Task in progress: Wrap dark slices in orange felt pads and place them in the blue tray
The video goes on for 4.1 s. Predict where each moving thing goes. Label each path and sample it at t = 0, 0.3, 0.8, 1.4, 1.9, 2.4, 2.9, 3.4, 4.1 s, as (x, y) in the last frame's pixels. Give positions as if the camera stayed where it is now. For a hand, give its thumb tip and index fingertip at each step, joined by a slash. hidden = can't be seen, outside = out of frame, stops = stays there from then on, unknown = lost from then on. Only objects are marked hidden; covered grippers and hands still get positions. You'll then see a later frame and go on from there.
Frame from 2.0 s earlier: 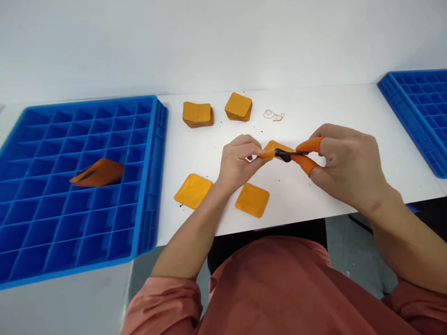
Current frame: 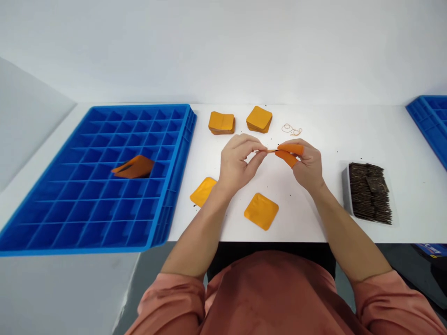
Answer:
orange square pouch: (273, 151) (267, 149) (135, 168) (140, 166) stops
orange square pouch: (261, 210) (261, 210) (261, 210) (261, 210) (261, 210) (261, 210) (265, 208) (265, 206) (265, 195)
dark slice: hidden hidden hidden hidden hidden hidden hidden (385, 183) (368, 197)
left hand: (265, 150)/(266, 152) (256, 149)/(256, 155) (126, 168)/(127, 171) (130, 167)/(133, 166) (168, 167)/(147, 145) (229, 214)/(238, 201) (267, 225)/(266, 209) (266, 223)/(263, 211) (264, 200)/(258, 200)
right hand: (279, 152)/(275, 151) (277, 153)/(277, 146) (279, 154)/(280, 146) (279, 154)/(279, 148) (274, 156)/(275, 150) (274, 189)/(275, 185) (370, 183)/(368, 170) (379, 192)/(390, 184) (370, 206)/(380, 197)

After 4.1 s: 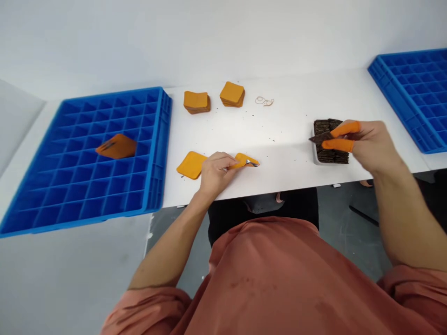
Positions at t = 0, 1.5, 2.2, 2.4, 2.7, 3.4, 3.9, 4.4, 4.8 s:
orange square pouch: (244, 160) (239, 168) (240, 166) (246, 168) (244, 168) (238, 176) (109, 147) (117, 145) (117, 143)
dark slice: (321, 139) (254, 167) (248, 162) (251, 159) (246, 165) hidden hidden hidden hidden
left hand: (242, 163)/(238, 166) (236, 168)/(232, 174) (239, 170)/(240, 172) (243, 173)/(244, 173) (234, 170)/(236, 170) (234, 179)/(234, 180) (97, 148)/(103, 149) (110, 144)/(113, 144) (108, 144)/(111, 145)
right hand: (322, 144)/(331, 137) (267, 165)/(264, 169) (258, 166)/(251, 151) (256, 167)/(254, 166) (256, 166)/(252, 166) (251, 173)/(246, 174) (266, 170)/(267, 165) stops

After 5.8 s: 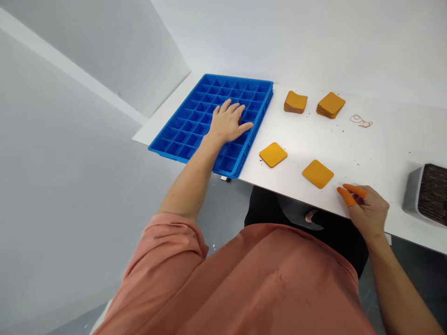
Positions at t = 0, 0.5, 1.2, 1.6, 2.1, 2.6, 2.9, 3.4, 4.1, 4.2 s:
left hand: (254, 121)/(245, 103) (254, 110)/(243, 95) (316, 182)/(318, 173) (315, 175)/(318, 171) (314, 173)/(316, 171) (315, 173)/(317, 172) (315, 173)/(316, 172) (314, 173)/(317, 172) (311, 168)/(311, 168) (313, 168)/(311, 169)
right hand: (341, 188)/(341, 186) (340, 188)/(340, 186) (337, 196)/(334, 194) (441, 197)/(436, 192) (430, 195)/(423, 193) (443, 190)/(429, 187) (441, 197)/(413, 190) (427, 187)/(436, 193) outside outside

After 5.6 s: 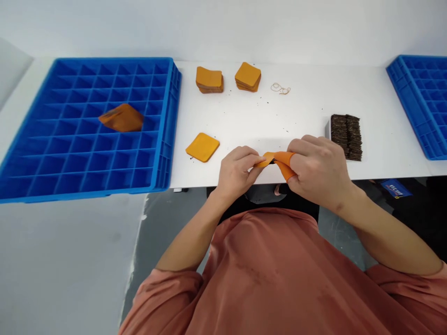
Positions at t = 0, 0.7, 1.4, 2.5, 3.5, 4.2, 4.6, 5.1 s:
orange square pouch: (269, 158) (258, 143) (246, 108) (251, 113) (63, 102) (109, 123) (99, 123) (99, 119)
dark slice: (273, 161) (258, 134) hidden hidden hidden hidden hidden hidden
left hand: (264, 161)/(264, 163) (252, 149)/(248, 129) (243, 102)/(245, 94) (245, 107)/(242, 113) (40, 103)/(42, 104) (94, 125)/(98, 127) (94, 115)/(86, 102) (214, 152)/(205, 147)
right hand: (286, 158)/(285, 167) (264, 145)/(270, 142) (246, 104)/(251, 104) (250, 106)/(250, 109) (265, 95)/(260, 104) (264, 100)/(261, 104) (260, 104)/(260, 108) (252, 165)/(252, 161)

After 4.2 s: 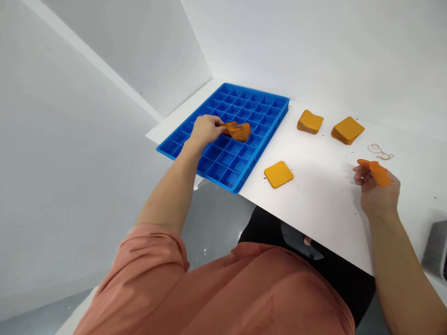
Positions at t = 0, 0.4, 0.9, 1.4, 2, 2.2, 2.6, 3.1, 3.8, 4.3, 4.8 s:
orange square pouch: (279, 174) (279, 174) (282, 170) (295, 181) stops
left hand: (224, 128)/(223, 129) (231, 125)/(230, 114) (285, 180)/(279, 171) (300, 189)/(294, 179) (302, 191)/(296, 180) (303, 191)/(296, 180) (302, 191)/(295, 181) (299, 188)/(291, 181) (291, 183)/(286, 183) stops
right hand: (368, 163)/(360, 164) (361, 165)/(357, 166) (328, 223)/(326, 216) outside outside outside outside outside outside outside outside

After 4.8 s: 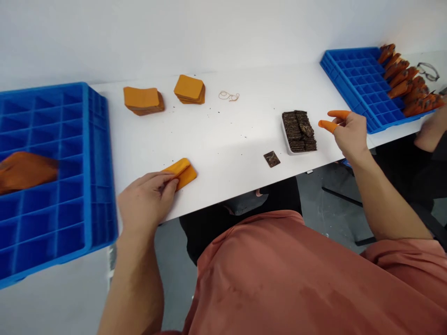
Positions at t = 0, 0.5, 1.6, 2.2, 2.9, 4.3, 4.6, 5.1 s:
orange square pouch: (180, 172) (179, 173) (179, 174) (179, 174) (164, 166) (188, 116) (198, 120) (203, 120)
dark slice: (272, 159) (272, 159) (272, 160) (273, 169) (284, 159) (209, 111) (209, 102) (211, 113)
left hand: (173, 176)/(175, 178) (172, 178)/(176, 179) (169, 181)/(174, 179) (168, 181)/(175, 179) (159, 172)/(161, 174) (193, 122)/(186, 130) (194, 126)/(189, 133) (193, 124)/(196, 129)
right hand: (316, 125)/(323, 117) (266, 165)/(275, 160) (272, 165)/(275, 157) (272, 171)/(274, 167) (284, 163)/(286, 159) (209, 115)/(213, 111) (213, 107)/(214, 103) (214, 113)/(215, 115)

